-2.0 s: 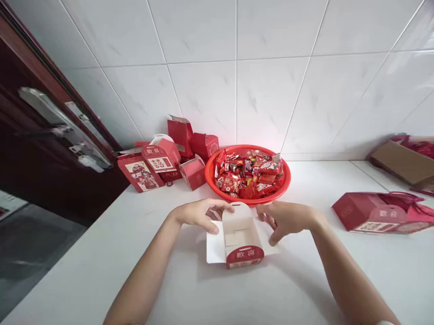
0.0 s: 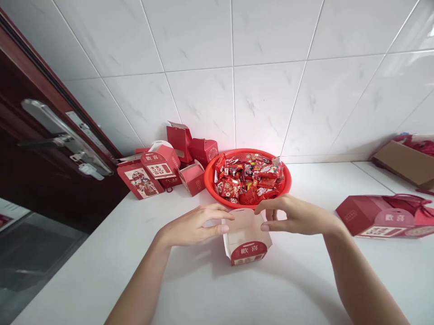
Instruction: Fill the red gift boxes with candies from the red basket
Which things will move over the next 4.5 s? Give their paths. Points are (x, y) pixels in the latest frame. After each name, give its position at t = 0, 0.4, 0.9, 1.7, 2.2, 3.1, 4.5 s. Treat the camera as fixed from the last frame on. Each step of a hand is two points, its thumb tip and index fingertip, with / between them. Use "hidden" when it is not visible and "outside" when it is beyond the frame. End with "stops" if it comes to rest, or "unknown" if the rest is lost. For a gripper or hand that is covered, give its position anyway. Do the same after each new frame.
left hand: (231, 230)/(237, 223) (220, 182)/(223, 181) (231, 194)/(230, 189) (254, 187)/(250, 182) (251, 177)/(249, 185) unknown
right hand: (259, 227)/(257, 221) (257, 190)/(257, 195) (255, 197)/(254, 201) (250, 186)/(262, 190) (257, 180)/(258, 187) (262, 168)/(262, 177) (263, 170)/(263, 178)

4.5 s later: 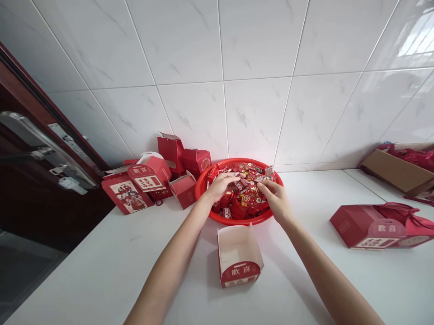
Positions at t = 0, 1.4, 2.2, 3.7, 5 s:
left hand: (244, 179)/(247, 180) (243, 183)/(237, 175) (240, 181)/(243, 177) (249, 191)/(243, 188) (251, 197)/(246, 189)
right hand: (256, 182)/(256, 189) (259, 179)/(259, 186) (244, 185)/(248, 178) (253, 175)/(258, 183) (249, 181)/(251, 177)

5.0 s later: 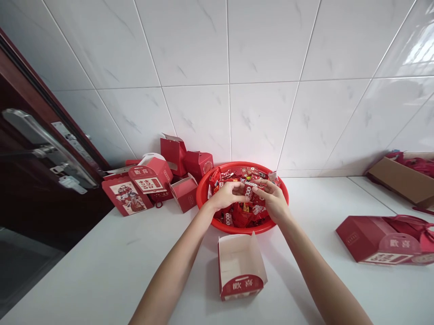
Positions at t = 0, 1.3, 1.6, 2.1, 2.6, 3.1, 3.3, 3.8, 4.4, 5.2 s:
handful of red patterned wrapped candies: (252, 192) (261, 190) (261, 189) (262, 188) (259, 190) (259, 191) (260, 190) (261, 188) (260, 189) (248, 203)
small bunch of red wrapped candies: hidden hidden hidden hidden hidden hidden hidden (235, 183) (231, 181) (225, 199)
left hand: (255, 203)/(249, 195) (253, 208)/(251, 205) (250, 206)/(248, 205) (244, 182)/(246, 180) (248, 183)/(251, 183) (251, 183)/(253, 181) (243, 181)/(247, 182) (231, 196)/(242, 191) (239, 178)/(235, 187) (238, 202)/(234, 188)
right hand: (252, 186)/(255, 182) (265, 180)/(269, 180) (265, 180)/(270, 180) (266, 179)/(270, 179) (259, 181)/(260, 180) (254, 186)/(259, 178) (258, 184)/(265, 177) (260, 182)/(267, 177) (258, 182)/(264, 177) (245, 198)/(246, 186)

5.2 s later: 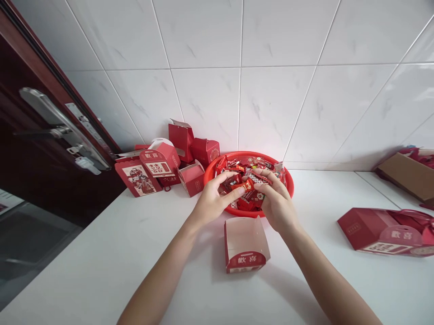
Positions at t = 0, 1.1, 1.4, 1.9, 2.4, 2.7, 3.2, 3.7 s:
handful of red patterned wrapped candies: (256, 187) (250, 223) (240, 242) (239, 257) (243, 267) stops
small bunch of red wrapped candies: (233, 184) (217, 256) (226, 290) (223, 303) (223, 300) (224, 298) (230, 217) (218, 208)
left hand: (245, 187)/(241, 174) (223, 258)/(232, 269) (223, 291)/(229, 314) (217, 302)/outside (217, 298)/outside (219, 296)/(230, 319) (240, 223)/(244, 213) (234, 213)/(235, 206)
right hand: (253, 183)/(253, 173) (244, 216)/(241, 219) (241, 234)/(237, 243) (238, 259)/(231, 262) (246, 252)/(235, 262) (251, 257)/(249, 274) (249, 230)/(243, 213) (244, 257)/(237, 267)

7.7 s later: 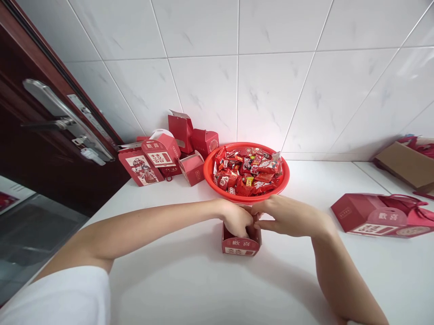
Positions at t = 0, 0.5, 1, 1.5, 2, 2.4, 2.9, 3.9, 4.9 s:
small red gift box with white interior: (241, 237) (241, 236) (241, 235) (241, 233) (239, 232) (239, 234) (239, 234) (236, 232) (233, 231)
left hand: (245, 243)/(245, 245) (244, 230)/(247, 236) (239, 227)/(245, 235) (231, 215)/(234, 222) (243, 242)/(237, 225) (251, 257)/(249, 216) (247, 262)/(243, 222) (239, 253)/(240, 228) (227, 228)/(228, 224)

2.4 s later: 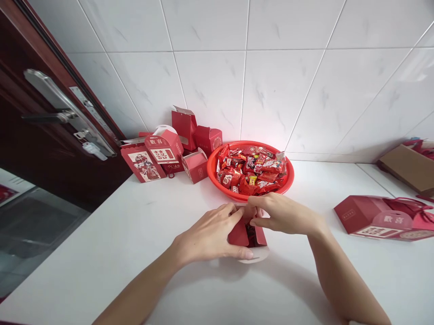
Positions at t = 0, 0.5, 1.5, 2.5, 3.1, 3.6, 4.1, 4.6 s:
small red gift box with white interior: (248, 234) (249, 234) (246, 231) (243, 230) (289, 243) (338, 212) (356, 214) (356, 214)
left hand: (256, 257)/(253, 215) (252, 262)/(248, 221) (244, 253)/(244, 227) (231, 227)/(231, 223) (244, 241)/(245, 222) (235, 240)/(239, 229) (230, 234)/(233, 222) (212, 209)/(214, 199)
right hand: (255, 221)/(252, 221) (253, 232)/(259, 232) (258, 233)/(254, 237) (250, 233)/(253, 227) (293, 244)/(280, 227) (349, 216)/(336, 207) (295, 209)/(288, 207) (314, 205)/(311, 205)

